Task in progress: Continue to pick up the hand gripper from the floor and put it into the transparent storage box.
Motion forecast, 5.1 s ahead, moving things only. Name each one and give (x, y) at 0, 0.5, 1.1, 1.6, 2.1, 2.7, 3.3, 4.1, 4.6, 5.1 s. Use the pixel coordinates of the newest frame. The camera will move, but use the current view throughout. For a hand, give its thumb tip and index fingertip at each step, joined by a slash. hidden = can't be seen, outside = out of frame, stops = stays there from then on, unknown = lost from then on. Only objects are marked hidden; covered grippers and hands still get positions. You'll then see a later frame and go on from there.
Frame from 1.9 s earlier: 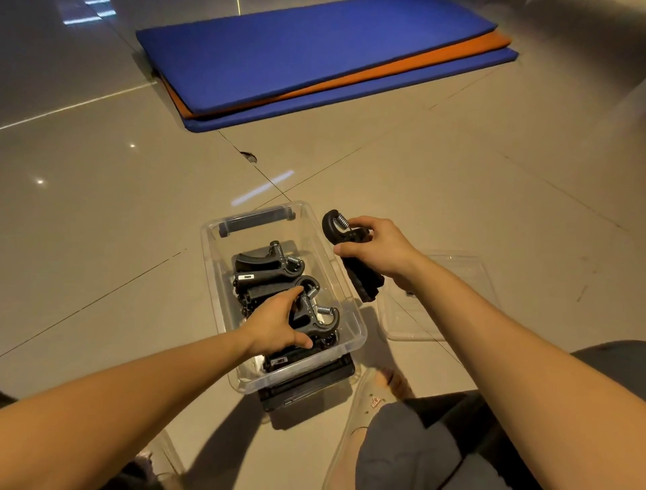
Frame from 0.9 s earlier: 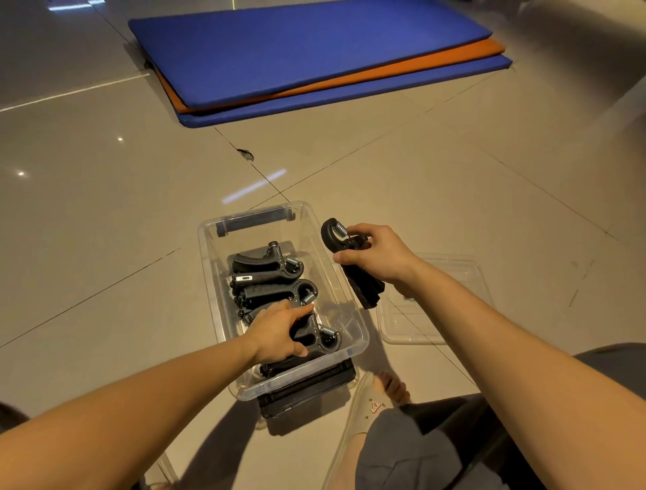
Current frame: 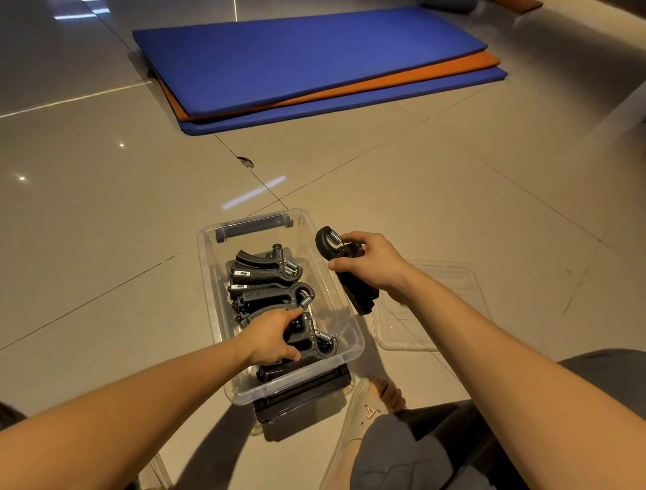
black hand gripper: (301, 346) (296, 360) (296, 360) (296, 360) (296, 360) hidden hidden hidden hidden hidden
black hand gripper: (347, 270) (329, 251) (319, 223) (311, 274) (298, 327) (298, 344) (292, 358) hidden hidden hidden
left hand: (301, 354)/(301, 304) (334, 281)/(329, 251) (331, 263)/(319, 218) (311, 300)/(300, 260) (289, 349)/(287, 302) (293, 358)/(294, 320) (275, 314)/(264, 293) unknown
right hand: (328, 266)/(338, 237) (317, 244)/(328, 206) (329, 196)/(348, 167) (352, 264)/(345, 251) (343, 296)/(343, 283) (347, 304)/(343, 279) (318, 289)/(317, 260) unknown

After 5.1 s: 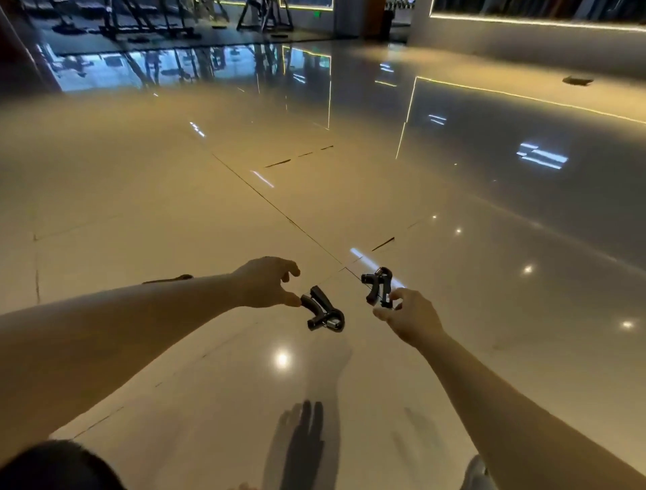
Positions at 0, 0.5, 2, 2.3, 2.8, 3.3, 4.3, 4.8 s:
black hand gripper: (324, 310) (327, 309) (344, 307) (383, 295) outside hidden hidden hidden
black hand gripper: (378, 287) (376, 279) (402, 299) (470, 284) outside hidden hidden hidden
left hand: (303, 301)/(299, 272) (327, 322)/(322, 288) (355, 336)/(344, 299) (399, 340)/(380, 279) outside unknown
right hand: (373, 309)/(382, 300) (357, 294)/(373, 280) (401, 315)/(410, 305) (470, 308)/(483, 286) outside unknown

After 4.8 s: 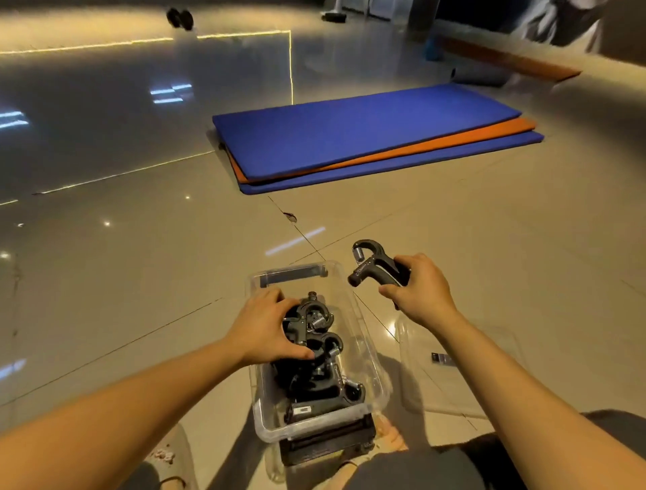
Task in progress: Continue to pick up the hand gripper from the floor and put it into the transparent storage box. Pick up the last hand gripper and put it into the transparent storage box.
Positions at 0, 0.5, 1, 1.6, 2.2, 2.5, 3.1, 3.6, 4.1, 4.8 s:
black hand gripper: (302, 324) (316, 343) (317, 352) (307, 352) stops
black hand gripper: (378, 266) (374, 264) (364, 267) (349, 261) (334, 279) (346, 267) (309, 287) (306, 309) (307, 310) (292, 322)
left hand: (318, 351)/(301, 299) (328, 364)/(318, 319) (324, 369)/(322, 325) (337, 271)/(333, 263) (327, 251)/(330, 247) (350, 291)/(339, 252) (310, 306)/(308, 274) (306, 320)/(307, 291) (306, 320)/(306, 291) (207, 297)/(201, 275)
right hand: (377, 286)/(386, 270) (373, 281)/(386, 258) (364, 283)/(377, 259) (346, 278)/(362, 253) (358, 256)/(357, 262) (371, 259)/(374, 260) (356, 299)/(359, 289) (360, 320)/(359, 300) (362, 324)/(362, 302) (252, 294)/(265, 259)

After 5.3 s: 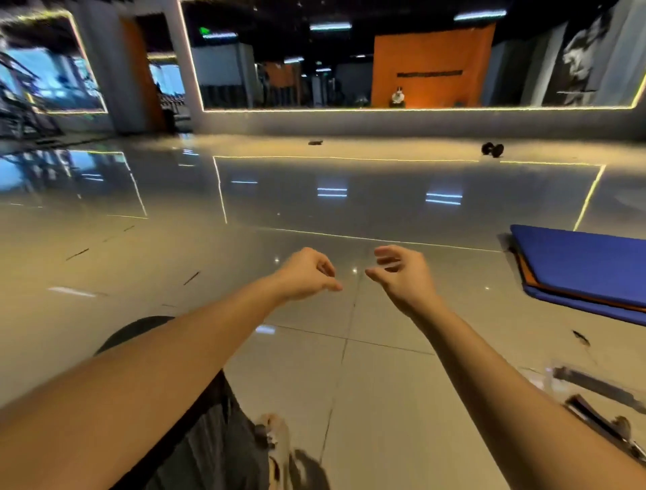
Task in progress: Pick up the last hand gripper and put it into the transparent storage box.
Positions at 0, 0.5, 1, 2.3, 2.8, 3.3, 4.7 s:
black hand gripper: hidden hidden outside outside outside outside (271, 259)
black hand gripper: hidden hidden outside outside outside outside (357, 272)
left hand: (343, 289)/(335, 280) (62, 289)/(55, 287) outside outside outside outside (308, 265)/(303, 232)
right hand: (366, 269)/(374, 254) (130, 278)/(136, 264) outside outside outside outside (328, 272)/(357, 226)

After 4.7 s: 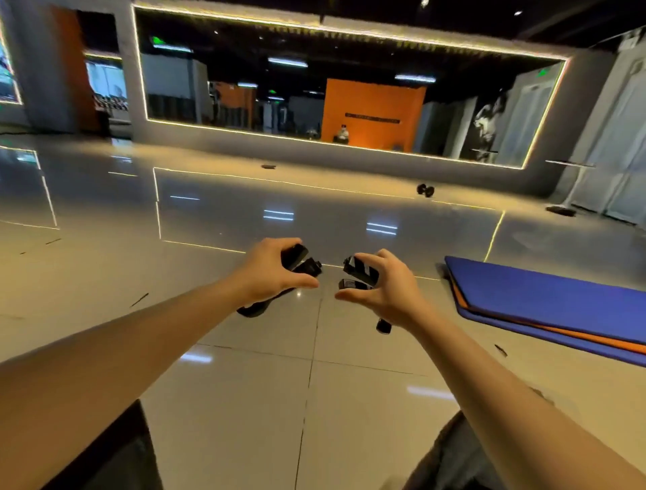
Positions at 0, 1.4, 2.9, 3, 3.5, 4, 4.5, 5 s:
black hand gripper: (282, 279) (549, 386) (570, 374) (570, 370) (582, 362) (586, 370) (563, 386) (537, 407)
black hand gripper: (368, 290) outside (618, 423) (619, 416) (622, 407) (625, 406) (619, 412) (625, 444)
left hand: (318, 284)/(307, 255) (605, 408)/(585, 382) (581, 374)/(576, 353) (580, 372)/(576, 350) (575, 363)/(577, 338) (580, 374)/(581, 352) (551, 387)/(556, 370) (523, 407)/(524, 391)
right hand: (336, 291)/(354, 251) (611, 421)/(637, 408) (592, 385)/(606, 394) (590, 379)/(600, 386) (595, 368)/(593, 373) (590, 369)/(591, 367) (581, 378)/(585, 375) (589, 406)/(600, 416)

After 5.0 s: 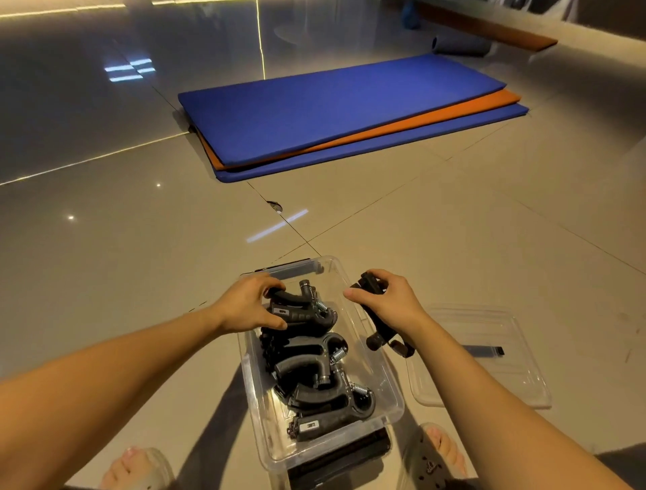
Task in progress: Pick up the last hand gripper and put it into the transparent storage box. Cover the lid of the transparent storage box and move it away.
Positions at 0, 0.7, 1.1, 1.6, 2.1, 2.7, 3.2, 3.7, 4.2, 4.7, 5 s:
black hand gripper: (329, 409) (329, 409) (329, 409) (329, 409) (329, 409) (329, 409) (329, 409) (329, 409) (329, 409) (316, 387) (319, 395)
black hand gripper: (301, 307) (304, 306) (308, 319) (308, 319) (308, 319) (308, 319) (308, 319) (308, 319) (308, 319) (326, 294) (333, 312)
black hand gripper: (383, 315) (373, 315) (350, 298) (342, 294) (319, 319) (308, 353) (312, 354) (314, 349) (314, 349) (314, 333) (317, 344)
transparent storage box: (319, 367) (319, 367) (319, 367) (319, 367) (319, 367) (319, 367) (319, 367) (319, 367) (314, 348) (306, 343) (308, 347)
transparent box lid with dark handle: (475, 355) (475, 355) (475, 355) (475, 355) (475, 355) (475, 355) (475, 355) (475, 355) (472, 354) (476, 336) (451, 292)
left hand: (286, 321)/(285, 289) (287, 322)/(286, 287) (325, 261)/(326, 268) (307, 270)/(309, 272) (294, 314)/(289, 301) (298, 359)/(290, 317) (302, 361)/(292, 317) (254, 324)/(234, 313) (259, 305)/(262, 298) (264, 290)/(261, 276) (292, 280)/(278, 252)
right hand: (344, 289)/(358, 284) (336, 292)/(352, 292) (313, 301)/(323, 259) (328, 309)/(338, 264) (356, 314)/(355, 307) (355, 325)/(353, 324) (365, 327)/(361, 322) (425, 340)/(420, 340) (406, 367)/(412, 364) (423, 320)/(430, 328) (446, 285)/(452, 288)

